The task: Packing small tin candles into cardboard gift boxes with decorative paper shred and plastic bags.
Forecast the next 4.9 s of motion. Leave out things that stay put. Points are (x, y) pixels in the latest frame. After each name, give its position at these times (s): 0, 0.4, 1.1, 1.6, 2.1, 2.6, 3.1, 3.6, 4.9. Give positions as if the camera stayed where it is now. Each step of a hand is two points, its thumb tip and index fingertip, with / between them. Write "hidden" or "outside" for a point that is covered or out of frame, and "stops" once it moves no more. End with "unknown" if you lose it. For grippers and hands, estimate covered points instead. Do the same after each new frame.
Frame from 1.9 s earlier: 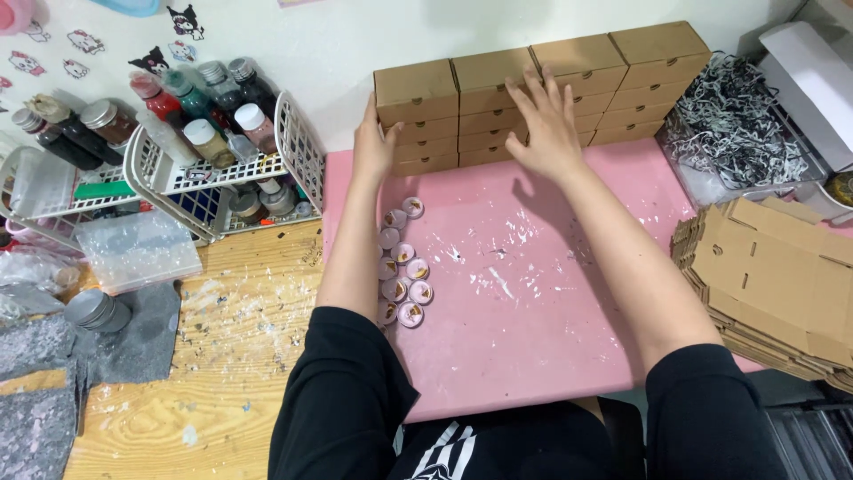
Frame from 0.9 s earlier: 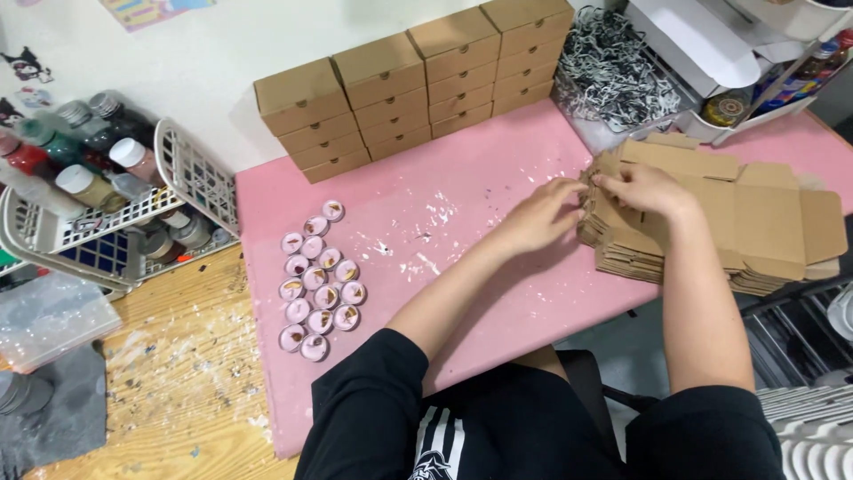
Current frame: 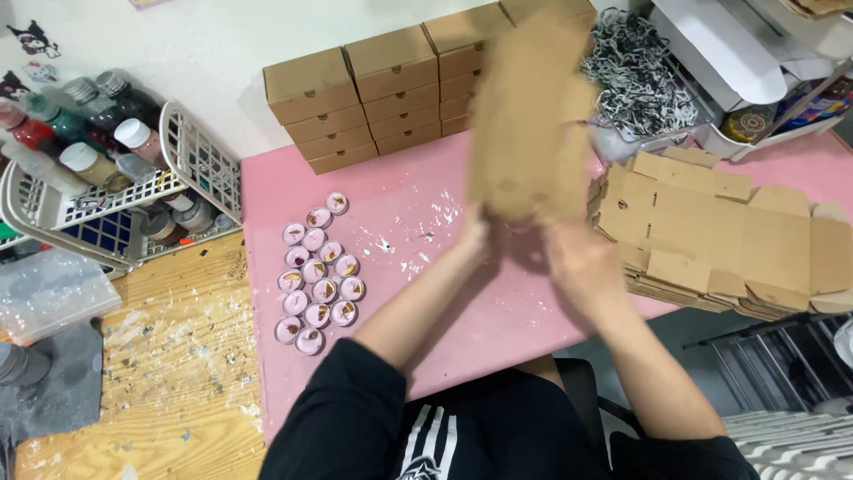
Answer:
foldable cardboard box blank: (530, 127) (465, 215) (464, 237) (466, 237) (469, 232) (472, 229) (480, 220) (493, 215) (501, 210)
left hand: (482, 178)/(518, 176) (413, 211)/(411, 203) (453, 280)/(439, 227) (448, 320)/(446, 233) (456, 276)/(449, 254) (454, 284)/(446, 269) (458, 279)/(457, 256) (533, 231)/(528, 175) (606, 40)/(610, 38)
right hand: (554, 238)/(546, 224) (490, 265)/(483, 254) (497, 273)/(491, 214) (496, 277)/(489, 220) (500, 263)/(494, 249) (494, 281)/(494, 272) (493, 261)/(495, 241) (652, 137)/(677, 117) (627, 104)/(627, 103)

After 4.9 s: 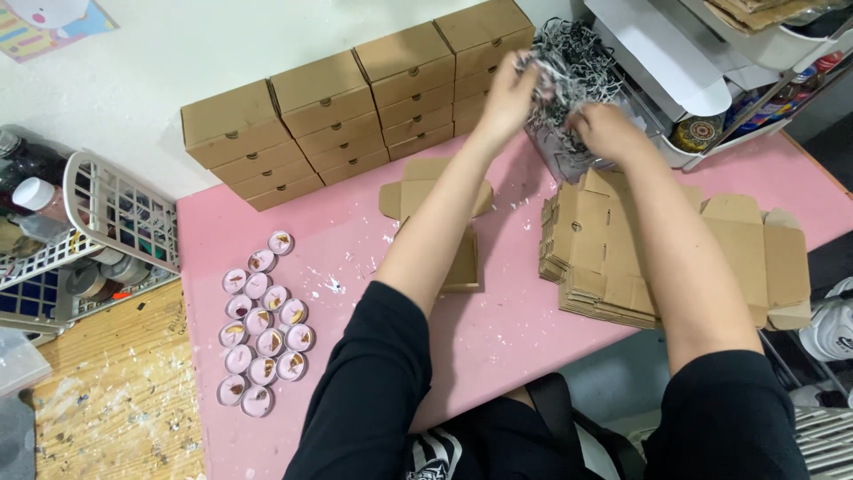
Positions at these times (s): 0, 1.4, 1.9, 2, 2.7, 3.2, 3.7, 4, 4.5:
foldable cardboard box blank: (450, 240) (437, 244) (434, 251) (435, 247) (433, 247) (430, 251) (413, 269) stops
bunch of black and white paper shred: (549, 83) (422, 289) (424, 293) (431, 284) (440, 274) (439, 275) (423, 290) (382, 312) (382, 312)
small clear plastic bag: hidden hidden hidden hidden (581, 171) (573, 155) (508, 163) (431, 217) (394, 209)
left hand: (537, 63)/(541, 60) (417, 279)/(420, 262) (428, 274)/(425, 264) (439, 286)/(437, 280) (433, 293)/(443, 286) (437, 294)/(444, 280) (450, 267)/(434, 231) (411, 230)/(410, 221) (359, 218)/(358, 215)
right hand: (569, 122)/(570, 121) (453, 279)/(447, 265) (457, 263)/(449, 252) (476, 222)/(469, 211) (570, 176)/(590, 158) (575, 150)/(583, 134) (536, 141)/(537, 134) (456, 206)/(450, 199) (427, 279)/(415, 243)

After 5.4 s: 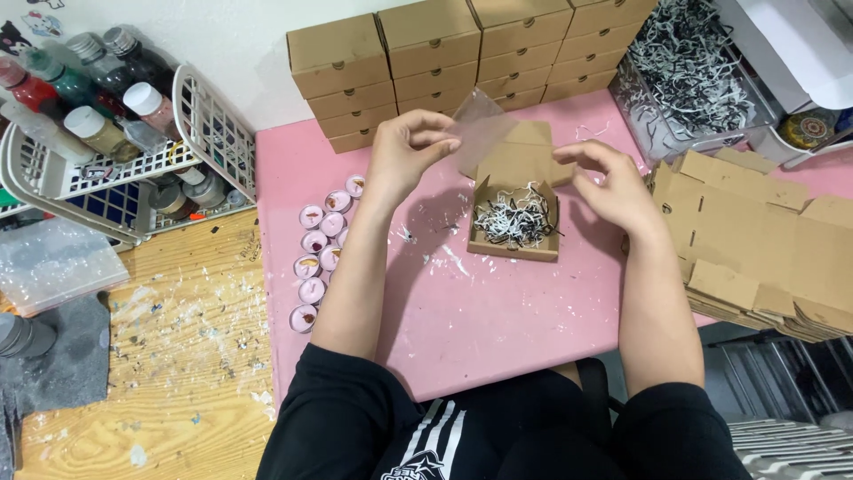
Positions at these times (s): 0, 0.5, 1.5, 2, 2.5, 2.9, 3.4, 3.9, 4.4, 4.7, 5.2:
small clear plastic bag: (477, 129) (504, 162) (477, 193) (477, 191) (476, 206) (474, 217) (461, 192) (388, 145) (346, 124) (344, 125) (412, 206)
small pink tin candle: (356, 185) (356, 185) (356, 185) (356, 185) (356, 185) (356, 185) (356, 185) (356, 185) (356, 185) (360, 189) (496, 148)
left hand: (456, 145)/(451, 126) (487, 178)/(480, 154) (492, 177)/(487, 149) (491, 173)/(483, 149) (491, 192)/(497, 146) (491, 197)/(493, 183) (450, 165)/(442, 159) (379, 145)/(365, 137) (346, 134)/(333, 124) (345, 134)/(332, 127) (415, 182)/(413, 174)
right hand: (577, 175)/(560, 154) (523, 179)/(534, 147) (515, 186)/(517, 164) (514, 188)/(523, 160) (513, 197)/(515, 180) (508, 205)/(507, 180) (490, 223)/(487, 225) (502, 234)/(509, 231) (364, 224)/(356, 173) (354, 207)/(362, 171) (495, 174)/(502, 128)

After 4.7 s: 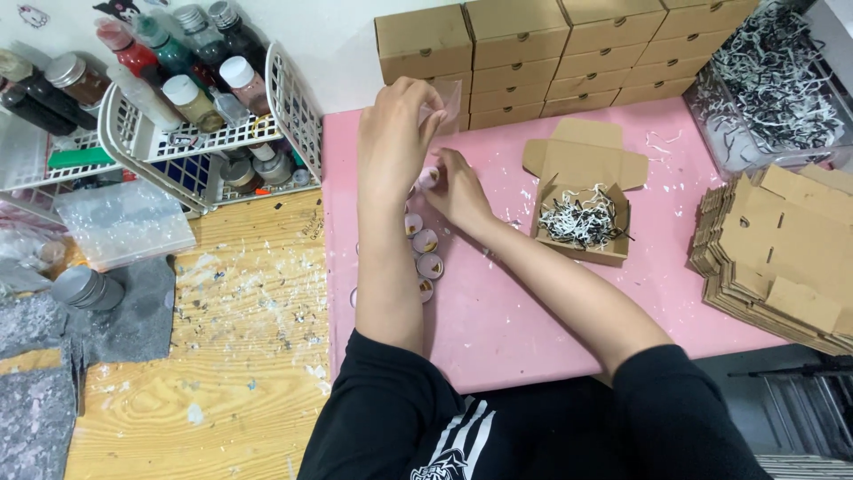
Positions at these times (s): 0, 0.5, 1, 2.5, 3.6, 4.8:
small clear plastic bag: (444, 107) (496, 195) (551, 251) (597, 166) (597, 210) (603, 217)
small pink tin candle: (428, 176) (588, 143) (579, 191) (589, 171) (601, 212) hidden
left hand: (443, 116)/(432, 107) (503, 171)/(501, 163) (564, 220)/(564, 216) (595, 137)/(590, 132) (556, 196)/(556, 180) (637, 236)/(618, 211)
right hand: (425, 193)/(435, 157) (588, 169)/(604, 122) (599, 209)/(594, 162) (608, 179)/(601, 164) (622, 206)/(614, 188) (637, 183)/(640, 199)

